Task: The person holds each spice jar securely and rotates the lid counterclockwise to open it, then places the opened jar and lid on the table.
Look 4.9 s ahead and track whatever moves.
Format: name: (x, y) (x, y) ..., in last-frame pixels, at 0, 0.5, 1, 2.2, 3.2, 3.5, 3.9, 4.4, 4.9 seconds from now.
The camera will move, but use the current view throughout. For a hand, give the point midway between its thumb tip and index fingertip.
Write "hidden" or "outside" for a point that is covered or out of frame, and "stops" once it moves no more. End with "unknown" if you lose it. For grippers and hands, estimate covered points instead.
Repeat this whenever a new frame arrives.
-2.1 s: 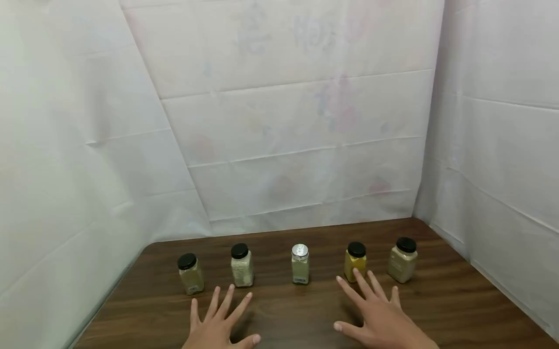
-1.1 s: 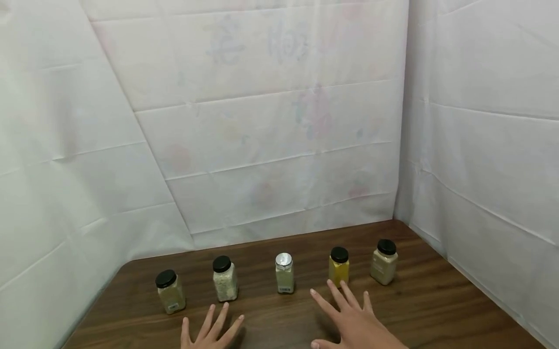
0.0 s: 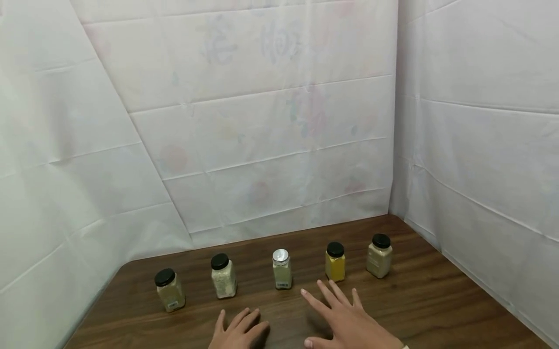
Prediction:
left hand: (263, 342) (297, 326) (325, 306) (348, 300) (354, 301) (353, 300) (353, 299) (355, 302) (363, 298)
right hand: (297, 313) (306, 305) (333, 285) (374, 279) (387, 262) (383, 258) (379, 256) stops

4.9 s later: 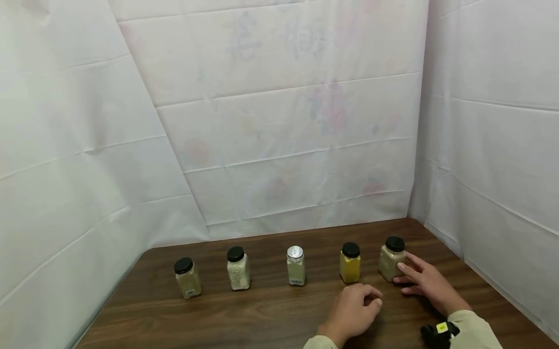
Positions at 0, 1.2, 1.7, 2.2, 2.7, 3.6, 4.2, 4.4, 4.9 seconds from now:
left hand: (377, 301) (379, 266) (377, 255) (378, 252) (379, 248) (383, 242) stops

